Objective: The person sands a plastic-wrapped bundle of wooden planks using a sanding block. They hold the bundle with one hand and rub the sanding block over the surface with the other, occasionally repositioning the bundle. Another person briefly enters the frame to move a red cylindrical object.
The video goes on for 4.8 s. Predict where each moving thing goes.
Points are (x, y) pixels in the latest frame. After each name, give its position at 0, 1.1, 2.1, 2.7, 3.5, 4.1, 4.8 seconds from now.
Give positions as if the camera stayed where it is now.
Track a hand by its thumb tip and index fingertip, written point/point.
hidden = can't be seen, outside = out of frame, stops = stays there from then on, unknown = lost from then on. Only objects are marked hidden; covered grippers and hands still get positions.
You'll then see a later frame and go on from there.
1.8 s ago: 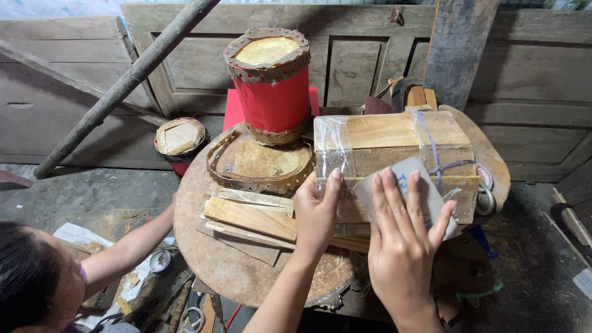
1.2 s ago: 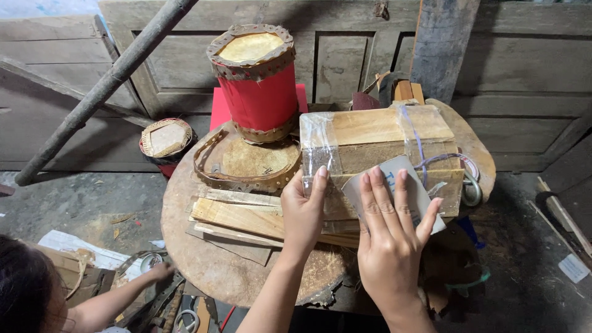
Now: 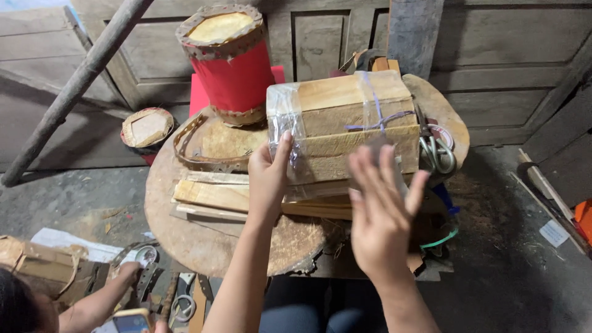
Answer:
plastic-wrapped wooden plank bundle: (342, 134) (350, 129) (367, 152) (363, 150) (360, 135) (373, 147) (376, 147)
gray and maroon sandpaper: (379, 171) (422, 203) (402, 162) (402, 160) (384, 160) (381, 169) (377, 157)
left hand: (288, 134)/(291, 154) (281, 165)/(278, 157) (300, 164)/(290, 172) (299, 163)/(296, 176) (305, 143)/(300, 175) (317, 163)/(320, 188) (316, 160)/(328, 168)
right hand: (353, 188)/(354, 160) (413, 209)/(425, 175) (374, 177)/(371, 146) (374, 177)/(371, 146) (357, 175)/(360, 144) (356, 187)/(354, 156) (347, 178)/(350, 141)

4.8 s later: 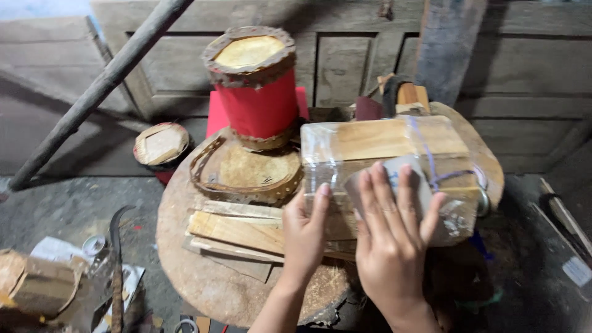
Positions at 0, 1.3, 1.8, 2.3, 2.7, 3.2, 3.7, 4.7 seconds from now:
plastic-wrapped wooden plank bundle: (388, 180) (402, 143) (420, 95) (375, 166) (365, 176) (369, 175) (371, 178) (369, 183)
gray and maroon sandpaper: (390, 192) (515, 90) (549, 88) (473, 189) (458, 216) (486, 233) (374, 200) (377, 221)
left hand: (327, 189)/(339, 198) (341, 93)/(341, 109) (380, 86)/(365, 74) (341, 200)/(327, 188) (326, 225)/(312, 217) (306, 205)/(299, 190) (321, 196)/(314, 183) (315, 211)/(314, 204)
right hand: (358, 211)/(363, 175) (504, 91)/(485, 121) (534, 103)/(502, 127) (467, 203)/(447, 214) (452, 224)/(437, 240) (480, 251)/(482, 230) (345, 214)/(362, 175) (352, 237)/(366, 200)

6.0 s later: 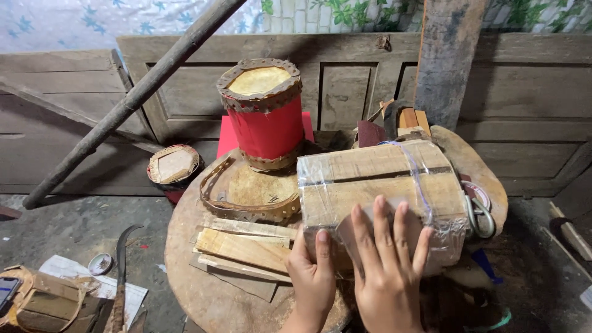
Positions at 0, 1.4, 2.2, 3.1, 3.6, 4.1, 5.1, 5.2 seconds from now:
gray and maroon sandpaper: (381, 233) (392, 222) (388, 238) (385, 229) (382, 243) (378, 230) (379, 239) (381, 241)
left hand: (324, 234)/(333, 242) (324, 226)/(328, 241) (326, 228)/(335, 232) (324, 227)/(333, 235) (323, 229)/(331, 239) (327, 225)/(333, 231) (329, 229)/(337, 229) (329, 228)/(337, 225)
right hand: (353, 245)/(357, 210) (376, 234)/(360, 200) (361, 247)/(352, 217) (359, 243)/(351, 211) (356, 256)/(348, 222) (351, 242)/(348, 209) (347, 254)/(347, 218) (350, 254)/(348, 218)

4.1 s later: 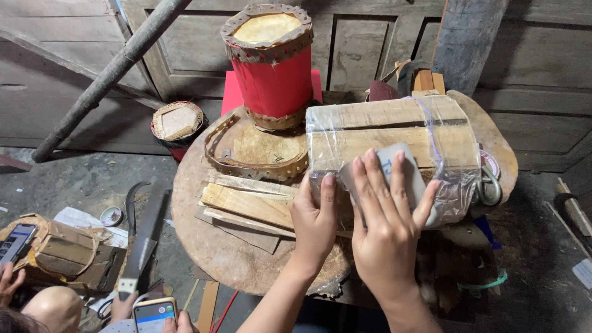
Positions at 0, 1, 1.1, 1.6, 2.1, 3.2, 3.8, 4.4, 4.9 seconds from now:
gray and maroon sandpaper: (385, 185) (385, 194) (387, 196) (389, 181) (390, 180) (398, 177) (402, 191) (394, 177) (390, 177)
right hand: (356, 197)/(356, 162) (350, 208)/(353, 170) (353, 208)/(354, 171) (355, 196)/(358, 158) (362, 197)/(360, 160) (365, 190)/(366, 151) (380, 210)/(378, 167) (365, 194)/(369, 157) (361, 192)/(361, 157)

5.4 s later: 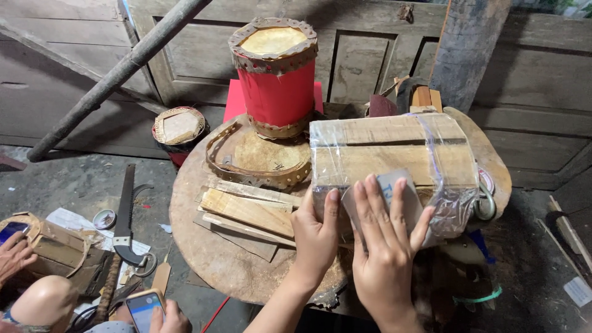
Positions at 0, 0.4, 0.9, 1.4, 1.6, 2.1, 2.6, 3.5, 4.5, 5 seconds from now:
plastic-wrapped wooden plank bundle: (393, 178) (391, 174) (394, 181) (398, 174) (401, 169) (400, 156) (402, 181) (407, 187) (401, 179) (399, 177)
gray and maroon sandpaper: (385, 208) (386, 208) (433, 245) (505, 158) (501, 149) (500, 192) (517, 250) (412, 216) (572, 180) (508, 232)
left hand: (335, 193)/(339, 198) (333, 195)/(339, 198) (337, 201)/(343, 217) (335, 140)/(338, 153) (347, 136)/(349, 137) (353, 192)/(349, 165) (344, 212)/(349, 221) (353, 224)/(355, 229) (344, 154)/(347, 168) (342, 197)/(344, 186)
right hand: (356, 222)/(358, 185) (357, 223)/(358, 186) (397, 247)/(406, 217) (506, 155)/(497, 180) (493, 145)/(481, 128) (475, 198)/(467, 224) (501, 259)/(509, 252) (375, 229)/(386, 196) (573, 192)/(545, 217) (491, 241)/(509, 203)

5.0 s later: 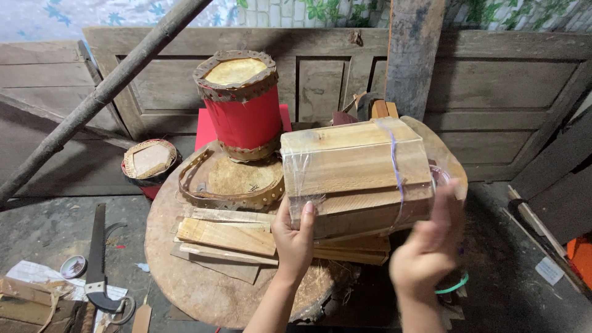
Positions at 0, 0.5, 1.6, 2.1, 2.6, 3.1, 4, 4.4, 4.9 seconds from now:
plastic-wrapped wooden plank bundle: (357, 180) (364, 180) (369, 188) (367, 190) (366, 188) (363, 184) stops
gray and maroon sandpaper: (446, 215) (373, 199) (373, 201) (377, 212) (381, 191) (381, 188) (379, 193) (381, 193) (374, 207)
left hand: (310, 204)/(312, 195) (321, 212)/(330, 220) (321, 213)/(328, 220) (319, 209)/(325, 222) (303, 194)/(293, 188) (322, 173)/(319, 178) (322, 170)/(320, 176) stops
right hand: (434, 225)/(444, 191) (343, 215)/(347, 186) (342, 212)/(345, 183) (353, 226)/(349, 197) (351, 209)/(358, 169) (348, 198)/(354, 167) (350, 204)/(355, 173) (350, 203)/(357, 171) (350, 221)/(352, 188)

